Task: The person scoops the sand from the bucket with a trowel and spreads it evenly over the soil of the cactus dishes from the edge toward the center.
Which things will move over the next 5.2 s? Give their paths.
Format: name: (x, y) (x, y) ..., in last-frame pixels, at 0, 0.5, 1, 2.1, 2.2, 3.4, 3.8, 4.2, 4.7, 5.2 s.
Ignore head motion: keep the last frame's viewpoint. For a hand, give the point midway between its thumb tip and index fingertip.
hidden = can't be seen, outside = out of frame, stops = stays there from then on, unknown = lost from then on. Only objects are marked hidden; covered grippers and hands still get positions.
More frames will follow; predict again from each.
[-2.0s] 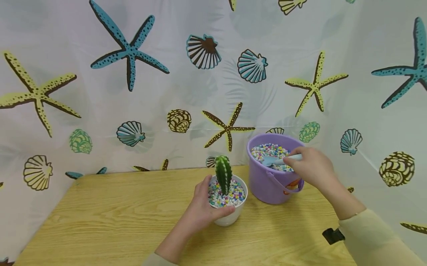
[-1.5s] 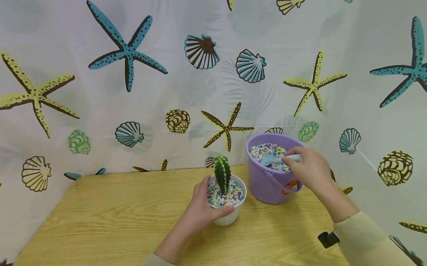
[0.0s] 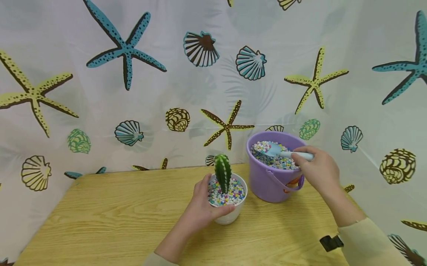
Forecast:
light blue trowel: (286, 154) (291, 153) (294, 157) (291, 163) (291, 163) (269, 178) (262, 180) (259, 183) stops
white pot with cactus: (227, 194) (227, 194) (227, 194) (227, 194) (227, 194) (220, 188) stops
right hand: (274, 151) (280, 151) (284, 155) (282, 161) (281, 162) (263, 175) (256, 177) (252, 180) (250, 180) (249, 181)

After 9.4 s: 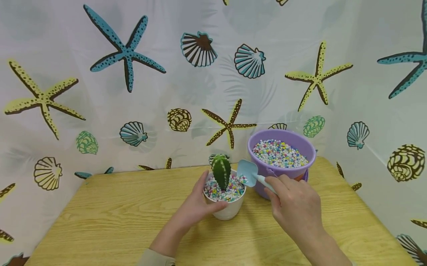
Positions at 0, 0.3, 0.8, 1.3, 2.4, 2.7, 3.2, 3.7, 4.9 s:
light blue trowel: (259, 178) (258, 178) (256, 176) (256, 175) (284, 151) (294, 149) (303, 147) (307, 148) (312, 149)
right hand: (250, 180) (249, 180) (248, 180) (249, 179) (278, 157) (286, 151) (293, 149) (295, 148) (299, 146)

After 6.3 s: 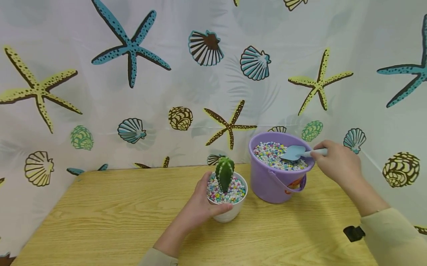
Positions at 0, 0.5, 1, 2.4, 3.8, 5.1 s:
light blue trowel: (304, 154) (302, 153) (288, 152) (285, 152) (295, 155) (294, 160)
right hand: (292, 150) (289, 150) (275, 150) (274, 149) (287, 155) (285, 159)

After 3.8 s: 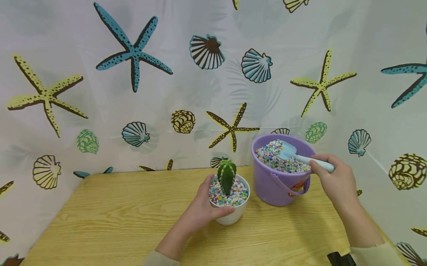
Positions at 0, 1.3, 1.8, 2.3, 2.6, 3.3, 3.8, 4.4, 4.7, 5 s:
light blue trowel: (298, 157) (297, 162) (297, 163) (298, 162) (299, 161) (290, 167) (281, 176) (278, 183) (274, 185) (271, 188)
right hand: (290, 157) (288, 161) (288, 162) (289, 161) (290, 161) (282, 165) (276, 172) (272, 177) (268, 180) (264, 182)

